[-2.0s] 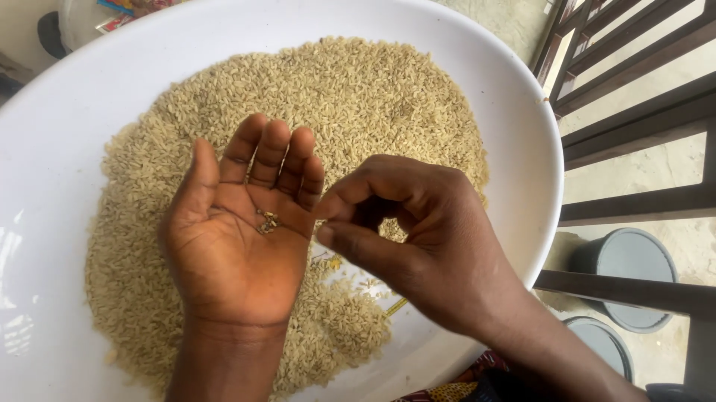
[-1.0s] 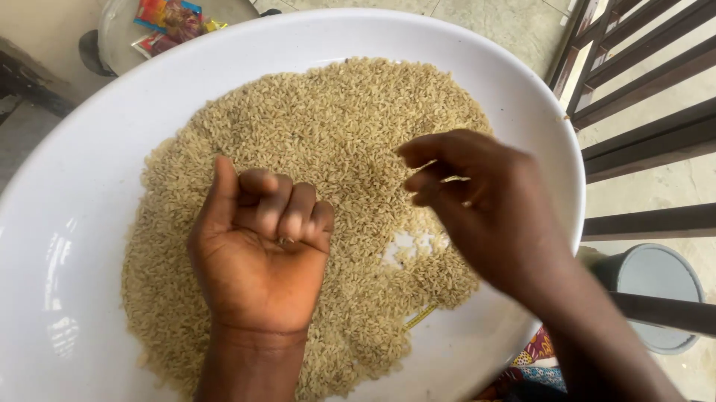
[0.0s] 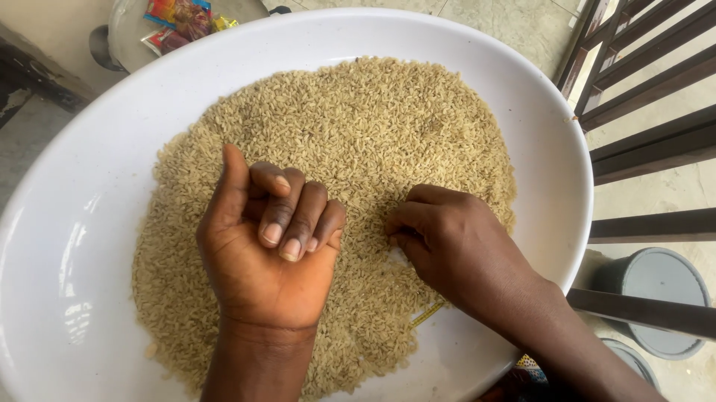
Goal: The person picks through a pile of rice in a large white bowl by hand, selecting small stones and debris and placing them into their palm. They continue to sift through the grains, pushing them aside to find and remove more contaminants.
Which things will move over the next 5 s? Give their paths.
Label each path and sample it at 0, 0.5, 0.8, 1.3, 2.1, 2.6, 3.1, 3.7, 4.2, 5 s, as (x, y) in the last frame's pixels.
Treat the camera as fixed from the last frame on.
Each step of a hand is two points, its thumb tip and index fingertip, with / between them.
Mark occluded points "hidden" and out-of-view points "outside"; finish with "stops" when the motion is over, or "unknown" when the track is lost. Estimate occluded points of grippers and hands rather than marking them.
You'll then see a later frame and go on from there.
small stones and debris: hidden hidden hidden hidden hidden (321, 227) (320, 228) (318, 225) (319, 225) (298, 220)
pile of rice grains: (349, 218) (354, 217) (354, 218) (356, 214) (358, 215) (370, 269) (377, 220) (371, 218) (371, 218) (359, 212)
left hand: (221, 150)/(269, 193) (232, 149)/(283, 180) (234, 150)/(284, 179) (240, 150)/(286, 174) (241, 146)/(289, 171) (254, 155)/(324, 136) (261, 148)/(327, 142) (258, 151)/(319, 142) (259, 148)/(319, 140) (226, 149)/(283, 134)
right hand: (395, 243)/(392, 233) (426, 205)/(414, 206) (412, 248)/(388, 241) (421, 218)/(413, 207) (398, 224)/(403, 230) (373, 220)/(372, 227) (468, 212)/(452, 212) (500, 144)/(474, 143) (508, 160)/(488, 155) (358, 343)/(308, 325)

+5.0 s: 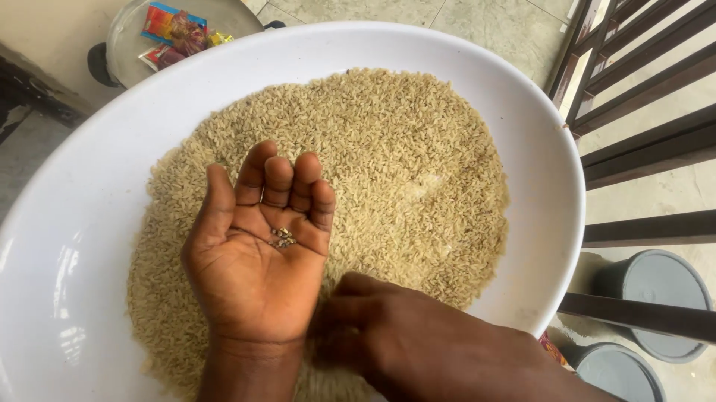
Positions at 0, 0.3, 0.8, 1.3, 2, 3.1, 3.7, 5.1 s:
pile of rice grains: (341, 229) (339, 230) (338, 230) (334, 231) (329, 234) stops
left hand: (208, 168)/(265, 152) (208, 168)/(266, 151) (205, 170)/(261, 151) (192, 176)/(243, 154) stops
right hand: (346, 360)/(295, 343) (433, 286)/(423, 297) (421, 226)/(399, 210) (350, 383)/(293, 351) (452, 189)/(432, 184) (394, 326)/(363, 331) (402, 244)/(373, 228) (474, 184)/(460, 165)

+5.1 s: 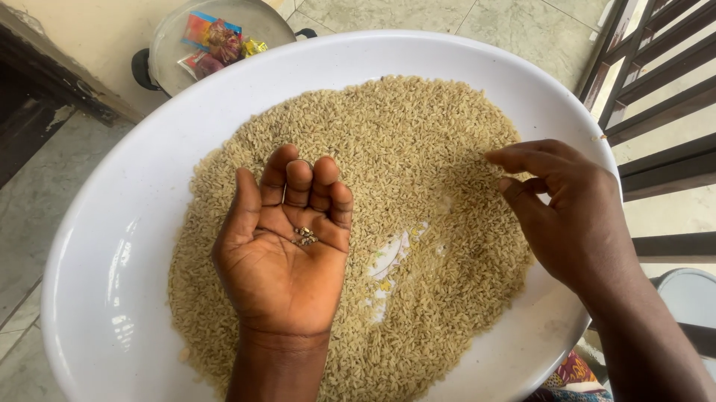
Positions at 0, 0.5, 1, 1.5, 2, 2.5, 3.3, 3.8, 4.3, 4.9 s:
small stones and debris: (304, 236) (306, 236) (306, 236) (306, 235) (304, 235) (297, 235) (291, 235) stops
left hand: (238, 172)/(286, 155) (240, 173)/(288, 156) (240, 171)/(288, 154) (240, 170)/(288, 153) (234, 173)/(280, 156) (228, 172)/(274, 156) (215, 175)/(260, 155) stops
right hand: (502, 189)/(488, 170) (507, 189)/(495, 162) (513, 182)/(504, 156) (511, 179)/(516, 146) (390, 244)/(365, 216) (446, 291)/(432, 289) (373, 275)/(338, 253) (459, 303)/(453, 304) (448, 186)/(440, 165) (342, 374)/(340, 354)

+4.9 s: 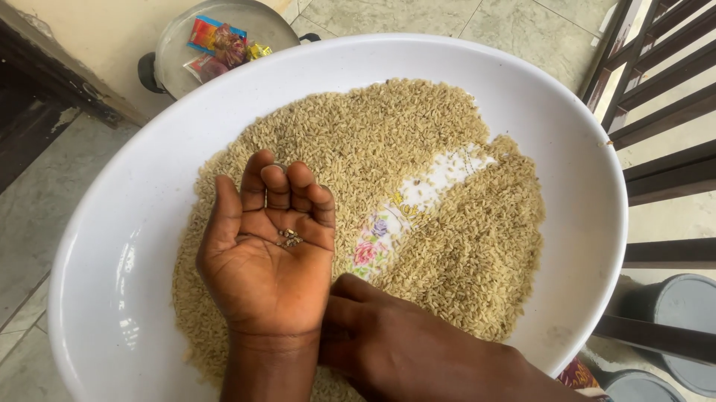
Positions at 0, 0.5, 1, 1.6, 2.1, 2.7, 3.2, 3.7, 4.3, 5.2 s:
small stones and debris: (290, 237) (285, 238) (275, 238) (272, 239) (272, 236) (275, 240) (277, 237) (276, 241) (270, 239) (256, 240)
left hand: (217, 179)/(259, 158) (210, 179)/(254, 159) (196, 183)/(237, 160) (193, 183)/(233, 163) (190, 184)/(229, 163) (194, 185)/(233, 164) (199, 183)/(237, 162) (197, 186)/(238, 164) (187, 187)/(225, 164) (168, 189)/(209, 164)
right hand: (341, 378)/(339, 358) (401, 196)/(388, 140) (376, 283)/(309, 286) (427, 261)/(413, 276) (388, 239)/(356, 205) (479, 155)/(469, 123) (459, 184)/(407, 204) (469, 174)/(431, 183) (488, 163)/(478, 111) (406, 344)/(359, 355)

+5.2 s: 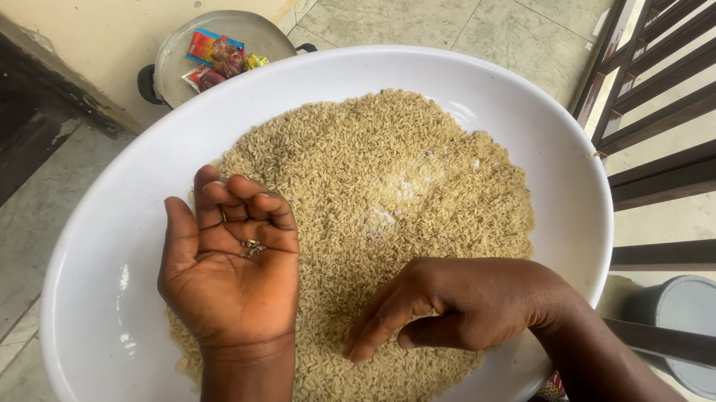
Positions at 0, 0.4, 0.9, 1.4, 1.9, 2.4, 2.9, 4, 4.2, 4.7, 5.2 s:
small stones and debris: (252, 248) (254, 247) (257, 244) (258, 247) (258, 247) (260, 246) (260, 246) (260, 245) (260, 246) (254, 245) (238, 242)
left hand: (165, 199)/(205, 174) (168, 198)/(208, 174) (173, 196)/(211, 173) (174, 197)/(212, 174) (175, 197)/(212, 174) (178, 197)/(214, 174) (179, 196)/(214, 174) (178, 195)/(216, 170) (178, 195)/(216, 171) (169, 198)/(204, 173) (142, 199)/(178, 170)
right hand: (400, 351)/(353, 363) (381, 336)/(334, 331) (444, 176)/(427, 139) (413, 212)/(373, 206) (395, 228)/(348, 230) (391, 238)/(345, 241) (392, 241)/(352, 240) (393, 235)/(347, 240) (386, 238)/(348, 241) (340, 353)/(312, 349) (371, 203)/(356, 190)

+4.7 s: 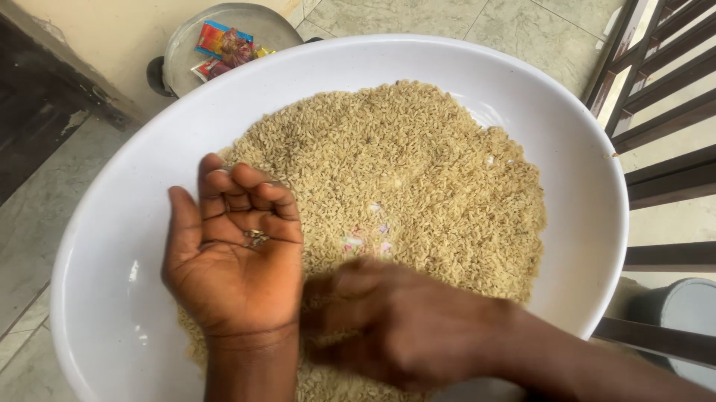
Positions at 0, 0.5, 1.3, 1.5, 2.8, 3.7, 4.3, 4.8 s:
small stones and debris: (255, 237) (239, 234) (238, 231) (237, 232) (200, 289) (215, 288) (223, 286) (229, 284)
pile of rice grains: (360, 234) (354, 236) (354, 242) (348, 248) (350, 253) (348, 253) (334, 263) (334, 263)
left hand: (168, 188)/(204, 163) (141, 189)/(177, 159) (141, 187)/(177, 155) (143, 186)/(180, 156) (126, 239)/(148, 221) (141, 240)/(161, 221) (153, 236)/(175, 216) (163, 232)/(195, 205)
right hand: (343, 347)/(315, 343) (375, 195)/(360, 183) (379, 195)/(374, 189) (352, 224)/(343, 203) (311, 256)/(288, 240) (301, 265)/(290, 250) (307, 229)/(312, 230) (323, 209)/(307, 212)

